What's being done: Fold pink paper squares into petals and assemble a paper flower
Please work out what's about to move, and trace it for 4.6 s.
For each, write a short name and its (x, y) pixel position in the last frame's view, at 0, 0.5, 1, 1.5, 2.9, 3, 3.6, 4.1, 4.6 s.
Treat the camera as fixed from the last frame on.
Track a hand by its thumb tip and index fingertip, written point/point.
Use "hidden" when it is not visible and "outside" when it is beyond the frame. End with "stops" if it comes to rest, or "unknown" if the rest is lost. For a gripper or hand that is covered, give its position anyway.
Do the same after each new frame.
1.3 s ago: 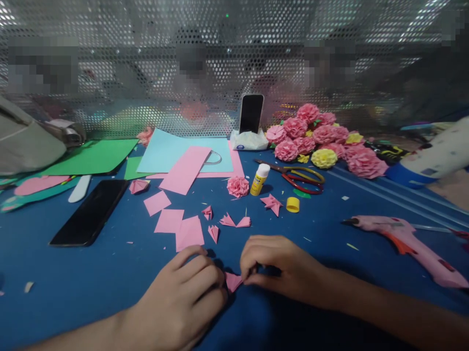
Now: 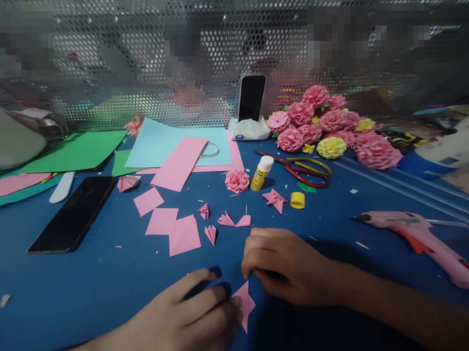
left hand: (229, 328)/(244, 317) (231, 324)/(245, 319) (221, 314)/(239, 301) (215, 308)/(237, 298) (240, 300)/(247, 301) (243, 300)/(245, 301) (258, 304)/(246, 296) (255, 297)/(246, 294) (249, 289)/(243, 290)
right hand: (255, 270)/(245, 280) (238, 302)/(247, 293) (240, 285)/(241, 286) (244, 286)/(247, 290) (242, 302)/(246, 297) (242, 304)/(244, 292) (250, 314)/(255, 309) (257, 328)/(250, 317) (256, 320)/(249, 314)

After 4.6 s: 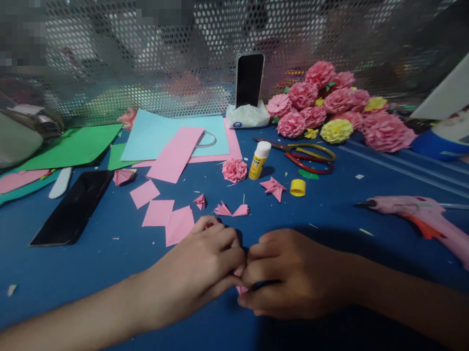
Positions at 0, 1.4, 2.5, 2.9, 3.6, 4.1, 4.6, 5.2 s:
left hand: (245, 277)/(240, 278) (240, 331)/(242, 296) (241, 269)/(240, 278) (242, 273)/(237, 283) (240, 270)/(233, 280) (230, 257)/(223, 271) (222, 302)/(241, 287) (219, 293)/(235, 285)
right hand: (251, 307)/(245, 301) (254, 318)/(257, 305) (254, 312)/(247, 302) (254, 301)/(249, 301) (253, 304)/(248, 304) (254, 305)/(248, 306) (256, 309)/(253, 305) (255, 305)/(253, 301)

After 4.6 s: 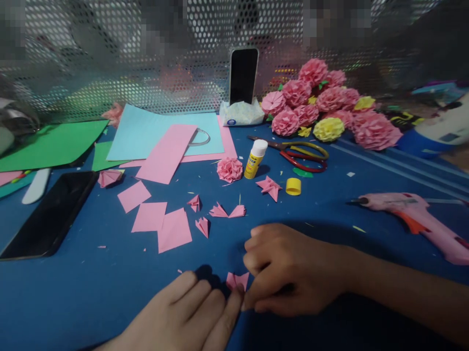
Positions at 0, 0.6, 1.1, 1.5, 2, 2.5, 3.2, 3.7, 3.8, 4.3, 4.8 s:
left hand: (220, 312)/(239, 292) (216, 301)/(232, 289) (218, 314)/(228, 296) (222, 337)/(239, 306) (221, 326)/(240, 301) (218, 325)/(242, 302) (217, 334)/(234, 307) (219, 337)/(236, 307) (220, 338)/(237, 307) (223, 331)/(238, 307) (218, 337)/(240, 307)
right hand: (255, 315)/(252, 310) (254, 312)/(252, 306) (252, 291)/(236, 283) (245, 285)/(247, 288) (232, 285)/(237, 283) (240, 277)/(239, 283) (240, 294)/(241, 294) (240, 295)/(243, 295) (239, 295)/(242, 294) (237, 296)/(241, 292) (232, 287)/(237, 286)

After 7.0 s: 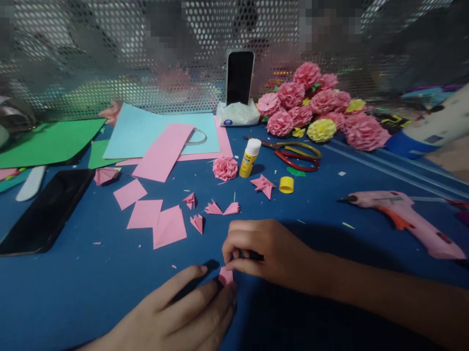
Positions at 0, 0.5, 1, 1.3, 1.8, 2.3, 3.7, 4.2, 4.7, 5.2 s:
folded pink paper petal: (226, 277) (228, 280) (228, 281) (227, 279) (219, 234) stops
pink paper square: (170, 226) (170, 226) (170, 226) (170, 226) (170, 226) (168, 229) (171, 255) (168, 236) (155, 207) (153, 209)
pink paper square: (144, 214) (144, 214) (144, 214) (144, 214) hidden hidden (139, 236) (134, 234) (137, 230) (137, 230)
pink paper square: hidden hidden hidden hidden hidden hidden (191, 241) (183, 234) (173, 219) (165, 206)
left hand: (217, 327)/(236, 307) (219, 316)/(235, 308) (218, 316)/(238, 315) (219, 332)/(241, 317) (170, 218)/(178, 199) (169, 215)/(162, 219) (168, 230)/(177, 240) (149, 226)/(161, 228) (140, 203)/(147, 204) (140, 203)/(150, 200)
right hand: (227, 264)/(228, 266) (245, 284)/(242, 286) (241, 281)/(239, 278) (247, 275)/(242, 276) (253, 277)/(251, 274) (255, 302)/(253, 285) (236, 271)/(224, 267) (235, 265)/(224, 266) (235, 271)/(228, 268) (234, 273)/(229, 268)

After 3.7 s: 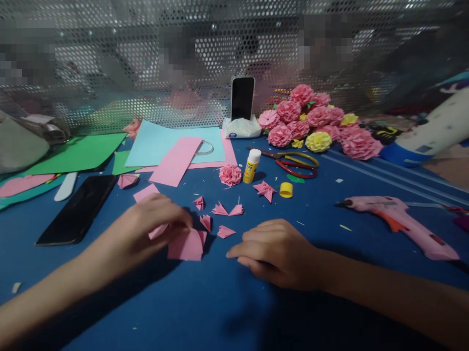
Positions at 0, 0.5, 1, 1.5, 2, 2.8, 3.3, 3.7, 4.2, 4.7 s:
pink paper square: (186, 245) (184, 227) (172, 206) (172, 206) (196, 245) (227, 260) (230, 261) (235, 259) stops
pink paper square: (200, 239) (193, 232) (185, 219) (178, 207) (176, 202) stops
left hand: (184, 223)/(191, 232) (170, 218)/(179, 221) (161, 201)/(165, 203) (163, 200)/(169, 199) (185, 231)/(196, 235) (217, 254)/(232, 250) (217, 255)/(230, 257) (219, 262)/(233, 262) (217, 268)/(232, 265) (212, 270)/(231, 269)
right hand: (241, 261)/(230, 260) (240, 254)/(230, 258) (240, 259)/(234, 261) (239, 261)/(234, 262) (239, 261)/(233, 263) (240, 249)/(240, 249) (239, 247)/(236, 251) (249, 249)/(236, 261) (240, 255)/(237, 260) (238, 250)/(235, 255)

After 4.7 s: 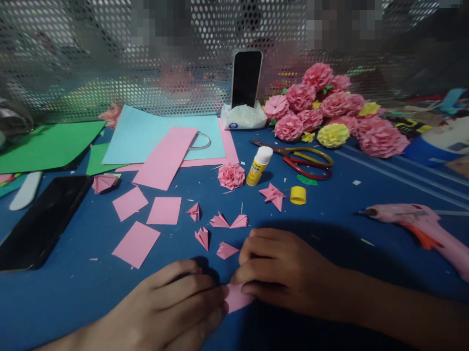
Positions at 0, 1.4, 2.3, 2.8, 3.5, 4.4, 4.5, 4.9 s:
pink paper square: (237, 296) (236, 298) (231, 301) (227, 302) (231, 301) (231, 296) (233, 296) (237, 305)
left hand: (209, 324)/(234, 309) (209, 322)/(230, 311) (209, 323)/(227, 311) (205, 332)/(225, 313) (226, 305)/(221, 299) (212, 279)/(225, 289) (215, 281)/(224, 289) (216, 288)/(228, 271)
right hand: (245, 289)/(239, 286) (242, 294)/(243, 291) (240, 300)/(234, 288) (244, 308)/(243, 306) (227, 323)/(241, 287) (236, 286)/(242, 292) (231, 299)/(242, 293) (241, 291)/(249, 293)

